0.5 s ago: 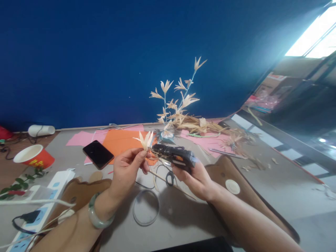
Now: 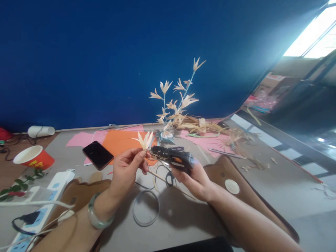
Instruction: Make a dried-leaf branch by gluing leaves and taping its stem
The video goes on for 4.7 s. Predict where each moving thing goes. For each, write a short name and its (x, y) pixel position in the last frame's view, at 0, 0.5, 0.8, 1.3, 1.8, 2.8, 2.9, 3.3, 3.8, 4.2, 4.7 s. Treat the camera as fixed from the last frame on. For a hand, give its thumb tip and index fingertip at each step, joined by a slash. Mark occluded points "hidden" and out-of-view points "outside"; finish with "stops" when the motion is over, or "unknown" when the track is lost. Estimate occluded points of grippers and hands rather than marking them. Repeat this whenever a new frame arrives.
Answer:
dried-leaf flower: (145, 142) (144, 140) (144, 145) (147, 152) (153, 153) (154, 160) (154, 160) (154, 161) (154, 160) (154, 159) (140, 145)
black hot glue gun: (172, 157) (170, 148) (158, 156) (158, 161) (164, 170) stops
left hand: (146, 151)/(146, 153) (144, 151)/(144, 152) (146, 157)/(142, 157) (152, 165)/(146, 166) (157, 164)/(153, 166) (160, 173)/(158, 179) (160, 174)/(158, 178) (159, 174)/(158, 179) (157, 172)/(155, 174) (160, 173)/(155, 176) (142, 159)/(140, 159)
right hand: (173, 168)/(177, 175) (171, 156)/(170, 153) (164, 163)/(163, 156) (165, 165)/(164, 159) (165, 161)/(161, 158) (160, 164)/(166, 174) (160, 164)/(166, 175) (159, 165)/(166, 176) (159, 164)/(162, 176) (161, 161)/(160, 174) (159, 170)/(158, 171)

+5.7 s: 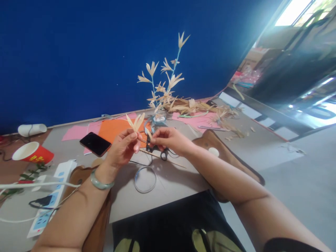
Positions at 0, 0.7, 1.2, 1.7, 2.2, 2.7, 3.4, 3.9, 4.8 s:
dried-leaf flower: (135, 124) (144, 128) (145, 129) (145, 129) (143, 128) (137, 127) (141, 139) (142, 152) (144, 152)
small dried leaf piece: (148, 133) (152, 137) (153, 136) (154, 133) (152, 131) (155, 123) (154, 128) (155, 132) (155, 137)
left hand: (137, 134)/(135, 136) (147, 137)/(144, 141) (148, 138)/(146, 142) (149, 138)/(147, 142) (148, 137)/(147, 140) (144, 137)/(143, 137) (145, 150)/(142, 148) (146, 158)/(144, 158) (145, 154)/(147, 153)
right hand: (150, 140)/(152, 141) (157, 137)/(157, 138) (156, 136)/(160, 138) (155, 133)/(156, 132) (150, 134)/(151, 136) (152, 130)/(158, 135) (149, 137)/(155, 142) (152, 142)/(159, 146) (154, 146)/(158, 149)

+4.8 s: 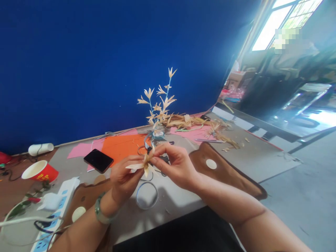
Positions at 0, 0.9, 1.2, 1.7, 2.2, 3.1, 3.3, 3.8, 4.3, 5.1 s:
dried-leaf flower: (143, 165) (145, 162) (145, 162) (145, 166) (143, 167) (131, 144) (130, 144) (113, 135) (118, 134) (127, 125)
small dried leaf piece: (152, 150) (152, 150) (153, 150) (154, 150) (154, 153) (143, 149) (145, 149) (179, 133) hidden hidden
left hand: (144, 167)/(145, 166) (144, 164)/(146, 162) (145, 164)/(146, 164) (146, 167)/(148, 164) (146, 169)/(147, 166) (138, 151)/(135, 152) (139, 151)/(135, 153) (122, 139)/(120, 143) (124, 137)/(121, 141) (133, 130)/(129, 132)
right hand: (150, 159)/(154, 161) (150, 158)/(153, 160) (151, 158)/(153, 161) (153, 160)/(156, 162) (153, 164)/(155, 162) (144, 160)/(141, 152) (143, 153)/(141, 152) (174, 136)/(176, 141) (202, 160)/(202, 162) (192, 153)/(192, 156)

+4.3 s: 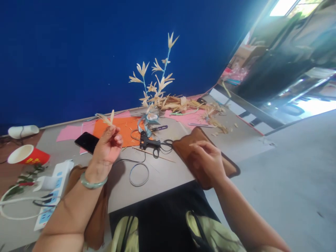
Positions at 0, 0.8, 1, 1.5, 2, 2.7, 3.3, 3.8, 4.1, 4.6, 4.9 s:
dried-leaf flower: (108, 120) (118, 109) (113, 114) (122, 107) (128, 126) (124, 120) (128, 124) (126, 123) stops
small dried leaf piece: hidden hidden hidden hidden hidden hidden hidden hidden hidden (153, 125) (142, 123)
left hand: (115, 123)/(112, 127) (125, 115)/(121, 117) (119, 119)/(117, 122) (126, 114)/(123, 114) (134, 130)/(131, 134) (129, 126)/(126, 128) (131, 130)/(128, 133) stops
right hand: (194, 145)/(193, 146) (185, 139)/(185, 141) (172, 136)/(174, 139) (162, 153)/(162, 155) (159, 150)/(161, 153) (157, 155)/(158, 156) (159, 136)/(161, 137) (156, 134)/(156, 135) (158, 133)/(157, 134) (156, 125)/(158, 128) (144, 125)/(148, 128)

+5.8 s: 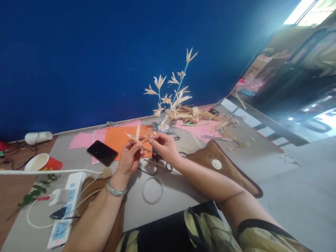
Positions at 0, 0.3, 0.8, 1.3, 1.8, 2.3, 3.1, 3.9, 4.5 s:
right hand: (149, 140)/(151, 143) (151, 149)/(147, 148) (150, 144)/(150, 147) (154, 143)/(151, 135) (156, 141)/(161, 124) (154, 146)/(153, 144) (149, 146)/(150, 142) (149, 146)/(149, 146) (149, 137)/(155, 140)

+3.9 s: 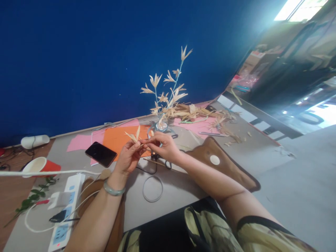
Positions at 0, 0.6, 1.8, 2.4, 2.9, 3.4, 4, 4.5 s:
dried-leaf flower: (135, 137) (135, 136) (131, 135) (128, 147) (131, 145) (127, 140) (125, 139) (124, 138)
small dried leaf piece: (145, 141) (148, 139) (147, 129) (146, 132) (142, 129) (135, 131) stops
left hand: (141, 142)/(140, 143) (142, 142)/(140, 145) (137, 140)/(135, 142) (138, 151)/(136, 148) (134, 144)/(132, 142) (131, 141)/(130, 140) stops
right hand: (147, 144)/(147, 145) (147, 136)/(153, 139) (144, 132)/(145, 118) (140, 139)/(142, 138) (137, 134)/(138, 134) (132, 134)/(134, 133) (130, 135)/(132, 135) (130, 135)/(132, 137)

